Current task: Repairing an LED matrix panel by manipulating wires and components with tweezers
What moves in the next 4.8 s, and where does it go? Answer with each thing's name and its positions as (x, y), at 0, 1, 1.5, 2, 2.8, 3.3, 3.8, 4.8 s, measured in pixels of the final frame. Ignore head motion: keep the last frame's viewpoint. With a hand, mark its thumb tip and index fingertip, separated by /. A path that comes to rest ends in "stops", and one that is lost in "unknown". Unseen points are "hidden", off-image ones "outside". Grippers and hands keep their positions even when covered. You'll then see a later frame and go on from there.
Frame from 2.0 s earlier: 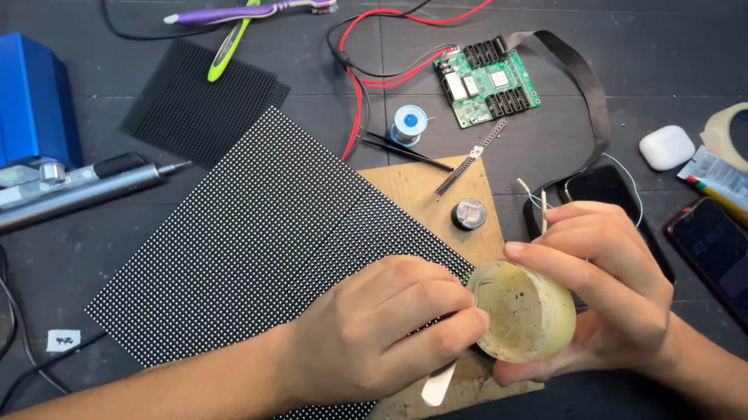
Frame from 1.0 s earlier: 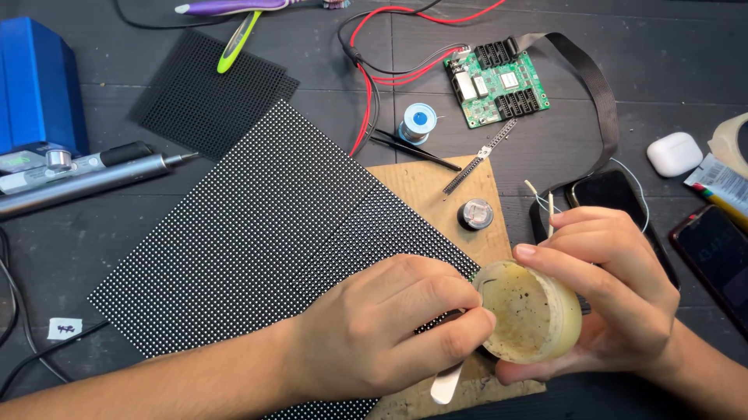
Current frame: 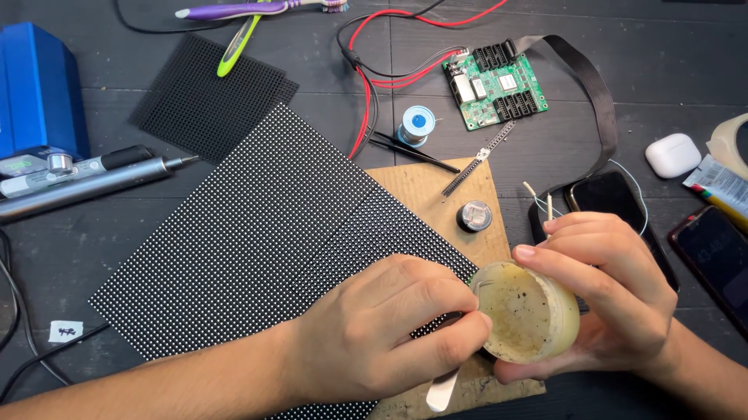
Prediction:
round jar of yellow flux: (525, 313) (523, 315) (520, 316) (518, 316) (587, 199) (600, 128) (618, 127) (618, 127)
silver curved tweezers with holes: (455, 352) (453, 354) (454, 355) (455, 355) (439, 328) (449, 317) (468, 311) (471, 308)
left hand: (469, 325)/(476, 326) (471, 333)/(476, 327) (471, 331)/(475, 330) (475, 331)/(474, 330) (432, 305)/(466, 310) (468, 310)/(471, 312) (491, 307)/(483, 305) (491, 299)/(480, 300)
right hand: (498, 375)/(527, 254) (494, 374)/(526, 256) (491, 375)/(521, 258) (491, 375)/(519, 258) (558, 242)/(609, 149) (591, 157)/(639, 107) (562, 296)/(570, 269) (534, 363)/(557, 377)

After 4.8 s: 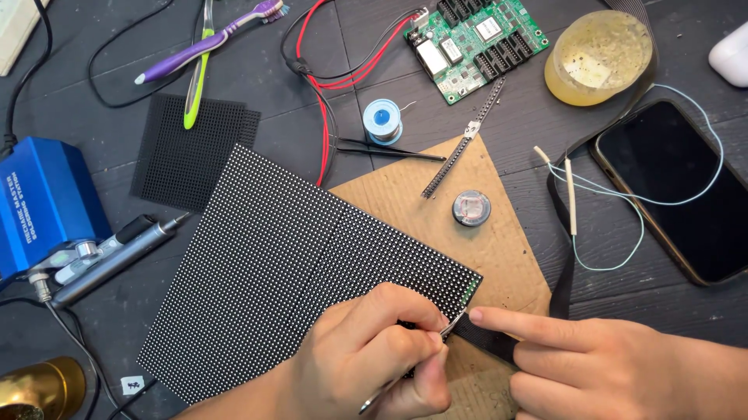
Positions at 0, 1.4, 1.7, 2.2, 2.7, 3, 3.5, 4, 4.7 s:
silver curved tweezers with holes: (411, 362) (461, 347) (466, 339) stops
left hand: (437, 346)/(424, 348) (469, 369)/(448, 357) (475, 352)/(459, 348) (474, 347)/(459, 344) (474, 348)/(459, 345) (476, 355)/(460, 353) (476, 349)/(461, 346) (474, 352)/(459, 351) (473, 352)/(458, 351)
right hand: (521, 401)/(564, 406) (558, 387)/(556, 396) (559, 386)/(559, 395) (556, 382)/(563, 395) (553, 384)/(558, 396) (555, 379)/(554, 391) (531, 399)/(555, 395) (526, 405)/(559, 396) (525, 405)/(558, 395)

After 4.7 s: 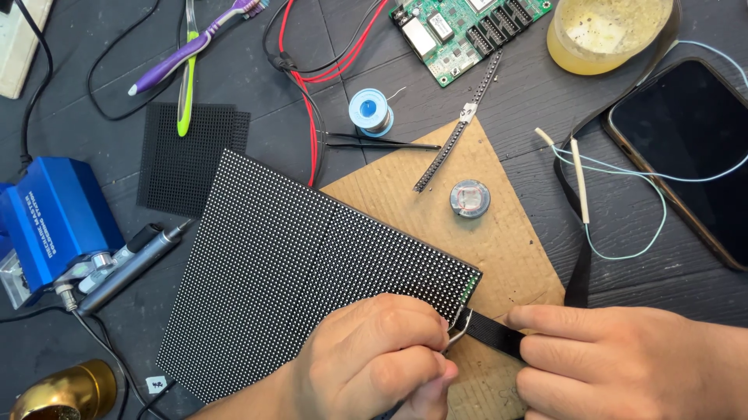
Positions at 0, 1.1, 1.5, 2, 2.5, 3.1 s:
silver curved tweezers with holes: (443, 352) (394, 356) (400, 316) (396, 353) stops
left hand: (449, 367)/(434, 365) (431, 347)/(421, 339) (426, 323)/(402, 327) (426, 346)/(406, 360) (428, 341)/(411, 360) (425, 339)/(409, 362)

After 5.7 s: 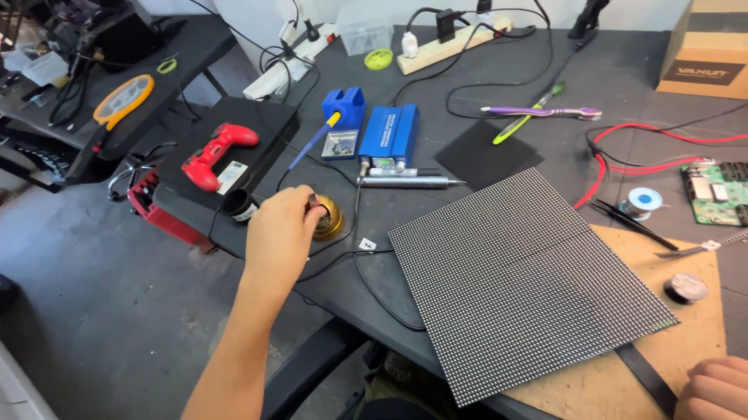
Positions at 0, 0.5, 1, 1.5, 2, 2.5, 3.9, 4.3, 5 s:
silver curved tweezers with holes: (316, 207) (443, 229) (733, 387) (696, 255) (666, 274) (686, 291) (688, 299) stops
left hand: (322, 210)/(312, 213) (473, 232)/(484, 228) (706, 374)/(731, 384) (692, 263)/(706, 262) (672, 285)/(681, 280) (703, 301)/(687, 298) (707, 309)/(686, 308) stops
right hand: (680, 398)/outside (671, 405)/(694, 381) (738, 382)/(716, 365) (684, 362)/(721, 364) (667, 368)/(693, 357) (684, 382)/(681, 387) (694, 386)/(687, 393) stops

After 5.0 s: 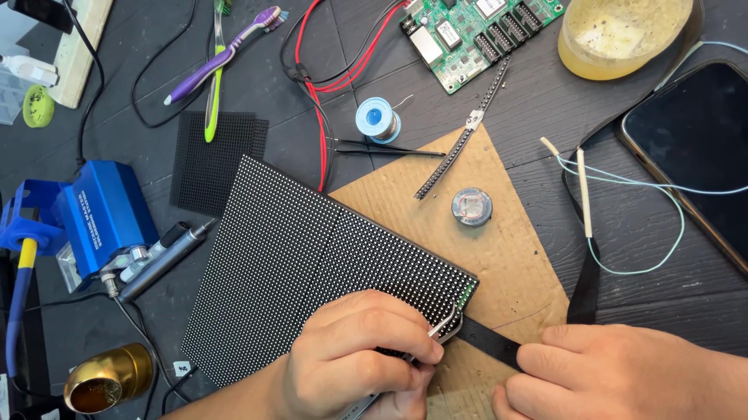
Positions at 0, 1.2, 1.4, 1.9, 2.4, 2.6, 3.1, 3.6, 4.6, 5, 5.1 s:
silver curved tweezers with holes: (406, 365) (416, 365) (434, 384) (427, 386) (383, 347) (372, 345) (371, 346) (374, 314) (340, 248) (352, 277) (325, 282)
left hand: (432, 373)/(413, 381) (434, 394)/(419, 391) (429, 419)/(423, 413) (411, 414)/(423, 395) (405, 347)/(382, 353) (400, 345)/(376, 345) (403, 340)/(381, 351) (391, 340)/(344, 283) (289, 345)/(345, 255) (292, 413)/(307, 360) (273, 397)/(270, 375)
right hand: (506, 391)/(513, 389) (492, 393)/(523, 372) (486, 383)/(512, 354) (489, 373)/(516, 368) (491, 388)/(481, 386) (497, 393)/(496, 392) (512, 399)/(545, 403) (513, 398)/(529, 392) outside/(508, 395) (480, 316)/(438, 307) (479, 298)/(427, 294)

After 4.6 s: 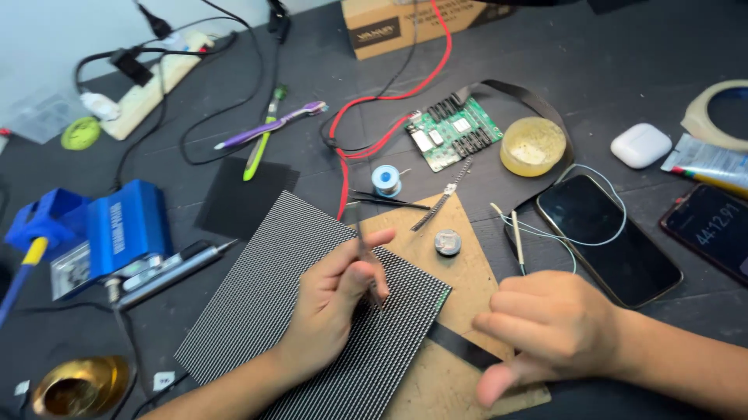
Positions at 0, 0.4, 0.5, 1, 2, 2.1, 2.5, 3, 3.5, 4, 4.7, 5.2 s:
silver curved tweezers with holes: (363, 254) (372, 272) (349, 277) (319, 284) stops
small round black container with silvery top: (448, 244) (448, 244) (446, 243) (456, 238) (406, 302) (409, 302) (423, 299) (414, 319) (384, 348) (391, 333) (394, 343) (418, 351)
left hand: (365, 267)/(390, 233) (360, 308)/(370, 282) (338, 312)/(337, 299) (312, 315)/(302, 309) (348, 376)/(350, 365) (349, 379)/(352, 368) (326, 363)/(322, 366) (342, 352)/(348, 354) (376, 341)/(382, 338) (388, 348)/(394, 341) (383, 345)/(382, 356) (362, 377)/(349, 387)
right hand: (479, 399)/(481, 325) (466, 274)/(445, 261) (464, 271)/(436, 260) (441, 268)/(437, 265) (377, 351)/(375, 340) (377, 354)/(375, 337) (392, 348)/(397, 337) (385, 353)/(379, 330) (421, 375)/(400, 351) (413, 372)/(421, 350) (423, 387)/(423, 356) (388, 395)/(392, 369)

